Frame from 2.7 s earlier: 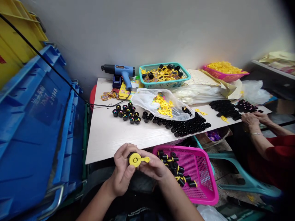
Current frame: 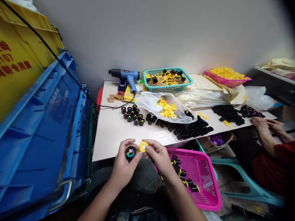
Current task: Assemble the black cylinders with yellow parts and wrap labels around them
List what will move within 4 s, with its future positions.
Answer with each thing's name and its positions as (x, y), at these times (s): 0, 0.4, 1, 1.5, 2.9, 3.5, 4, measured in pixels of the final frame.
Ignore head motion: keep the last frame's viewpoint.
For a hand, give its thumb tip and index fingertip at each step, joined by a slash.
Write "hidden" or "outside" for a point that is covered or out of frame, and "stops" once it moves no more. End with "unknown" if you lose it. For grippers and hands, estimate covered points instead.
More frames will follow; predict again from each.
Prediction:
black cylinder with colored beads: (130, 152) (135, 155) (139, 160) (142, 158) hidden hidden hidden
yellow flip cap: (143, 147) (138, 154) (142, 160) (144, 159) hidden hidden hidden
black cylinder with colored beads: (124, 110) (124, 110) (124, 110) (124, 110) (117, 116) (134, 151) (137, 157)
yellow flip cap: hidden hidden hidden hidden hidden (156, 145) (141, 157)
left hand: (138, 152)/(134, 143) (140, 159)/(134, 140) (141, 165)/(142, 147) (144, 166)/(147, 151) (122, 118)/(118, 114) (136, 154)/(139, 143) (139, 162)/(145, 153)
right hand: (146, 148)/(142, 142) (140, 151)/(140, 141) (142, 158)/(138, 157) (148, 160)/(142, 157) (175, 111)/(176, 110) (156, 148)/(154, 145) (143, 153)/(145, 144)

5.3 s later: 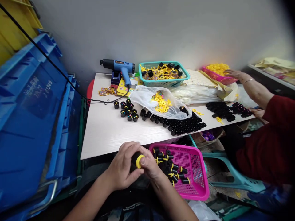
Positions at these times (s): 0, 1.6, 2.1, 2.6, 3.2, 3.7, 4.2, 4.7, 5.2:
black cylinder with colored beads: (116, 105) (119, 110) (126, 146) (128, 153) (132, 155) (134, 152) (168, 156) (174, 164) (179, 172)
yellow flip cap: hidden hidden (144, 142) (134, 151) (135, 157) (137, 153) (168, 159) (175, 166) (183, 174)
black cylinder with colored beads: (123, 104) (123, 104) (123, 104) (123, 104) (123, 104) (123, 104) (123, 104) (115, 102) (128, 134)
left hand: (140, 166)/(141, 145) (123, 112)/(118, 108) (123, 151)/(131, 141) (128, 161)/(135, 149) (131, 163)/(131, 144) (135, 158)/(137, 144) (125, 117)/(126, 110) (118, 104)/(115, 101) (129, 134)/(129, 129)
right hand: (140, 160)/(129, 152) (175, 104)/(170, 103) (141, 146)/(133, 138) (131, 153)/(132, 136) (134, 152)/(127, 150) (138, 154)/(131, 150) (170, 159)/(168, 148) (172, 103)/(169, 104) (166, 105)/(164, 105)

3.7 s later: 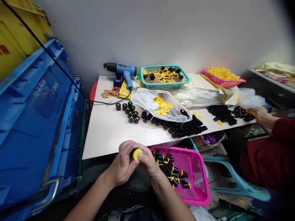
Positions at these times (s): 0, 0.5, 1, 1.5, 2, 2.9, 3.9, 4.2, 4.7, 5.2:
black cylinder with colored beads: (135, 153) (168, 160) (174, 168) (180, 176) (186, 186) stops
yellow flip cap: (137, 155) (167, 163) (175, 170) (183, 178) (193, 187) stops
black cylinder with colored beads: (118, 106) (118, 106) (117, 104) (129, 136) (125, 157) (129, 154) (132, 155) (134, 156) (134, 156) (139, 152)
yellow flip cap: hidden hidden hidden (169, 107) (135, 144) (136, 153) (136, 156) (138, 157) (137, 157) (142, 154)
left hand: (135, 160)/(138, 146) (127, 119)/(128, 112) (120, 106)/(117, 104) (130, 136)/(130, 131) (128, 161)/(129, 153) (129, 160)/(134, 150) (134, 161)/(136, 146) (136, 162)/(140, 145) (134, 164)/(132, 142) (138, 159)/(142, 143)
right hand: (139, 156)/(132, 152) (171, 162)/(169, 151) (172, 106)/(170, 107) (167, 108)/(165, 107) (133, 147)/(131, 139) (139, 149)/(139, 138) (140, 154)/(140, 139) (142, 155)/(131, 149) (150, 153)/(134, 152) (142, 155)/(133, 148)

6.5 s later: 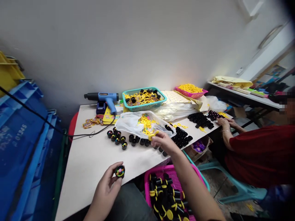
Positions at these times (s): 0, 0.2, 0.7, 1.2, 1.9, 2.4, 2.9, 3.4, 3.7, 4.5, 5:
black cylinder with colored beads: (120, 171) (118, 178) (121, 189) (121, 192) (125, 198) (128, 199) (128, 188) (180, 168) hidden hidden hidden
yellow flip cap: (152, 136) (136, 161) (126, 187) (124, 191) (129, 198) (131, 199) (131, 191) (184, 173) hidden hidden hidden
black cylinder with colored beads: hidden hidden hidden hidden hidden hidden hidden hidden (111, 132) (120, 164) (118, 194)
yellow flip cap: hidden hidden hidden hidden hidden hidden hidden hidden hidden (144, 139) (125, 190)
left hand: (119, 174)/(120, 165) (117, 184)/(121, 171) (121, 196)/(127, 180) (123, 196)/(126, 178) (128, 203)/(126, 181) (128, 204)/(130, 184) unknown
right hand: (150, 137)/(148, 138) (136, 162)/(134, 164) (128, 179)/(131, 179) (128, 188)/(132, 184) (131, 191)/(123, 181) (132, 198)/(126, 176) (135, 193)/(127, 172) (178, 174)/(176, 163) (175, 151)/(171, 146) (146, 137)/(144, 139) (128, 185)/(128, 165)

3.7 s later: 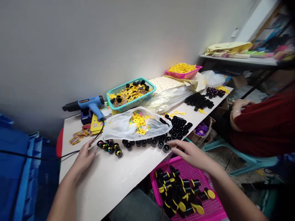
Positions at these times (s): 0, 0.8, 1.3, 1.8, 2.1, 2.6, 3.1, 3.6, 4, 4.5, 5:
black cylinder with colored beads: (100, 144) (107, 189) outside outside outside (131, 220) (150, 195) hidden hidden hidden hidden
yellow flip cap: hidden (133, 147) outside outside outside outside (154, 200) hidden hidden hidden hidden
black cylinder with colored beads: hidden (119, 153) (119, 153) (119, 153) (119, 153) (119, 153) (119, 153) (117, 153) (112, 177) (114, 213) outside
yellow flip cap: hidden hidden hidden hidden hidden hidden hidden hidden (139, 124) (113, 218) outside
left hand: (97, 148)/(96, 140) (104, 193)/(105, 182) outside/(112, 216) outside outside outside/(130, 207) (147, 204)/(144, 178) (121, 153)/(115, 153) (111, 183)/(110, 173) outside/(116, 204) outside/(103, 218)
right hand: (172, 150)/(167, 145) (134, 145)/(133, 146) (116, 220)/(117, 187) outside/(106, 220) outside outside/(128, 217) (159, 202)/(147, 186) (148, 131)/(147, 130) (137, 132)/(137, 126) outside/(116, 198) outside/(111, 214)

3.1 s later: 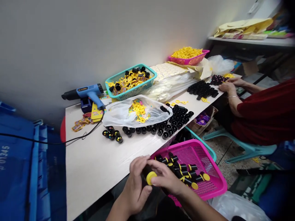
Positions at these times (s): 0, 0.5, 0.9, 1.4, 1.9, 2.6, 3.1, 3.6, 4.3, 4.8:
black cylinder with colored beads: (119, 139) (118, 139) (113, 160) (115, 189) (111, 200) (119, 189) (150, 171) hidden hidden hidden
yellow flip cap: hidden hidden (139, 112) (114, 191) (109, 208) (120, 194) (154, 174) hidden hidden hidden
black cylinder with colored beads: hidden hidden hidden hidden hidden hidden hidden (110, 137) (112, 170) (106, 195)
yellow flip cap: hidden hidden hidden hidden hidden hidden hidden hidden (134, 149) (110, 192)
left hand: (145, 181)/(142, 160) (121, 139)/(116, 139) (112, 164)/(111, 156) (111, 200)/(116, 180) (111, 211)/(103, 191) (122, 199)/(109, 182) (135, 180)/(131, 160) (111, 139)/(108, 135) (113, 175)/(112, 163) (109, 202)/(112, 181)
right hand: (156, 179)/(145, 167) (148, 119)/(147, 118) (137, 119)/(136, 114) (113, 194)/(116, 176) (109, 212)/(111, 188) (121, 198)/(116, 187) (155, 175)/(145, 165) (145, 115)/(143, 115) (131, 149)/(132, 139) (109, 190)/(117, 184)

